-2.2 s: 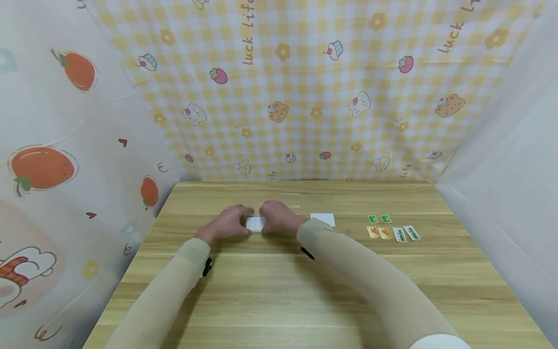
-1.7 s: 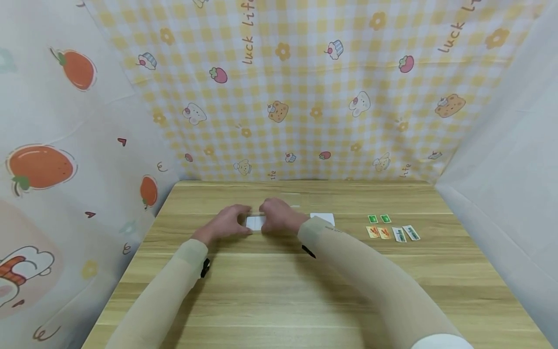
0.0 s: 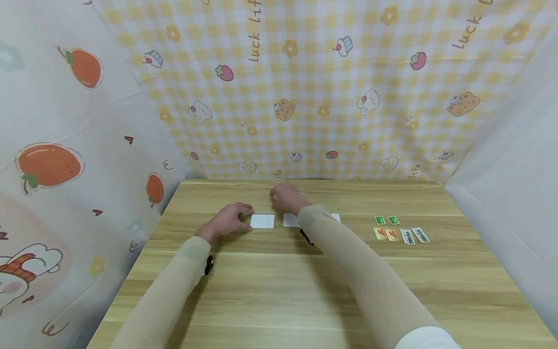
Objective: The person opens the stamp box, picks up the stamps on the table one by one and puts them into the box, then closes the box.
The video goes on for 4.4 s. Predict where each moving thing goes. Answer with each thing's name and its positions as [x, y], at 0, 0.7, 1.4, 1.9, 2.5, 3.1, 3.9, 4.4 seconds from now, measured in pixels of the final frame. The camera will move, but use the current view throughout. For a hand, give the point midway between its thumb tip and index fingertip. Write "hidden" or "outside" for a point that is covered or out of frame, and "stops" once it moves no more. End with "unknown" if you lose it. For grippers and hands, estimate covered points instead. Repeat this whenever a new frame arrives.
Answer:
right hand: [268, 201] [266, 203] [266, 201] [287, 202] [328, 209] [377, 213] [377, 218] [378, 219]

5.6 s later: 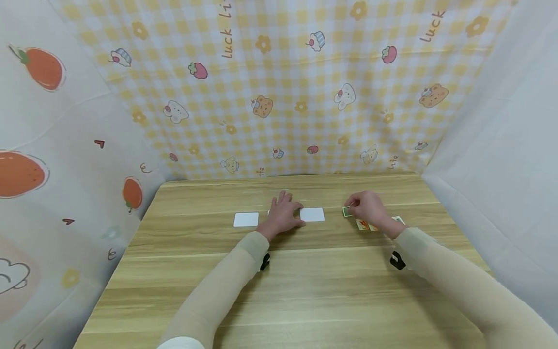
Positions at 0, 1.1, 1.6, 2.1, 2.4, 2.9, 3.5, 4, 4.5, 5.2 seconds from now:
green stamp: [347, 211] [319, 212] stops
right hand: [345, 210] [315, 211] [314, 212] [314, 209] [316, 207] [318, 206] [340, 196] [364, 197] [371, 208] [372, 211]

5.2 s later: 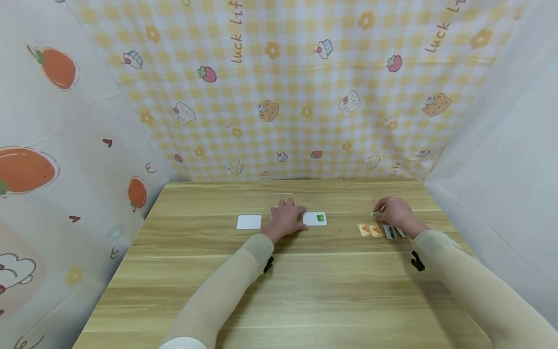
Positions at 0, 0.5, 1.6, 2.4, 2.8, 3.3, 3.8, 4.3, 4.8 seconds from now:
green stamp: [377, 215] [376, 214] [355, 209] [330, 207] [316, 211] [311, 216] stops
right hand: [374, 216] [373, 216] [353, 206] [326, 206] [313, 209] [308, 214] stops

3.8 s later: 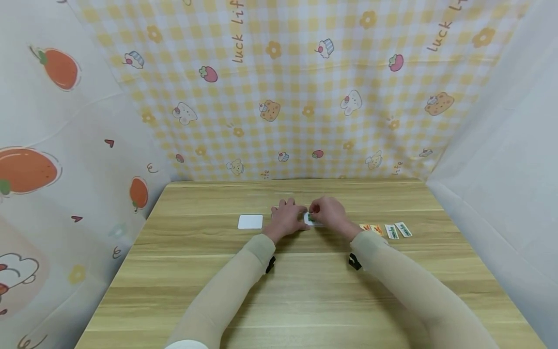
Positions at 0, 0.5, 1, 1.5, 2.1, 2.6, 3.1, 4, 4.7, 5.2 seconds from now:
orange and yellow stamp: [365, 227] [365, 227] [365, 227] [365, 227] [365, 227] [365, 227] [361, 226] [360, 225] [351, 223] [337, 221]
left hand: [307, 220] [306, 220] [306, 220] [305, 217] [288, 220] [277, 219] [275, 221] stops
right hand: [308, 216] [309, 213] [311, 214] [317, 214] [343, 220] [358, 226] [359, 228] [359, 223] [348, 221] [334, 219]

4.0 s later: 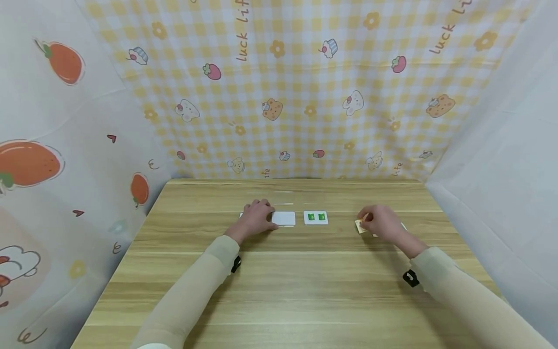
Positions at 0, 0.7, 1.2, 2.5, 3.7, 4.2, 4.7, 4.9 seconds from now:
orange and yellow stamp: [361, 225] [352, 222] [338, 220] [295, 212] [290, 217] stops
right hand: [359, 223] [349, 220] [335, 218] [292, 209] [287, 216] [286, 215] stops

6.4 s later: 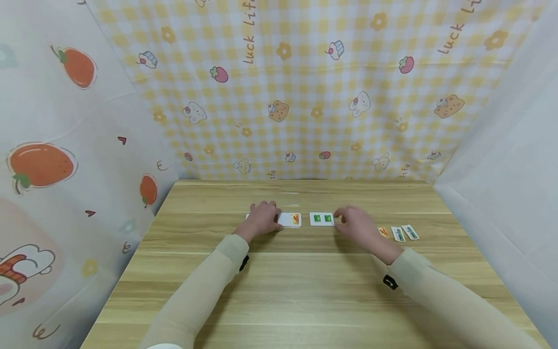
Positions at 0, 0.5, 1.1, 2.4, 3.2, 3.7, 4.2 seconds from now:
orange and yellow stamp: [385, 232] [383, 230] [380, 228] [381, 229] [381, 232] [371, 227] [352, 221]
right hand: [333, 223] [358, 228] [375, 230] [378, 232] [378, 233] [369, 225] [351, 219]

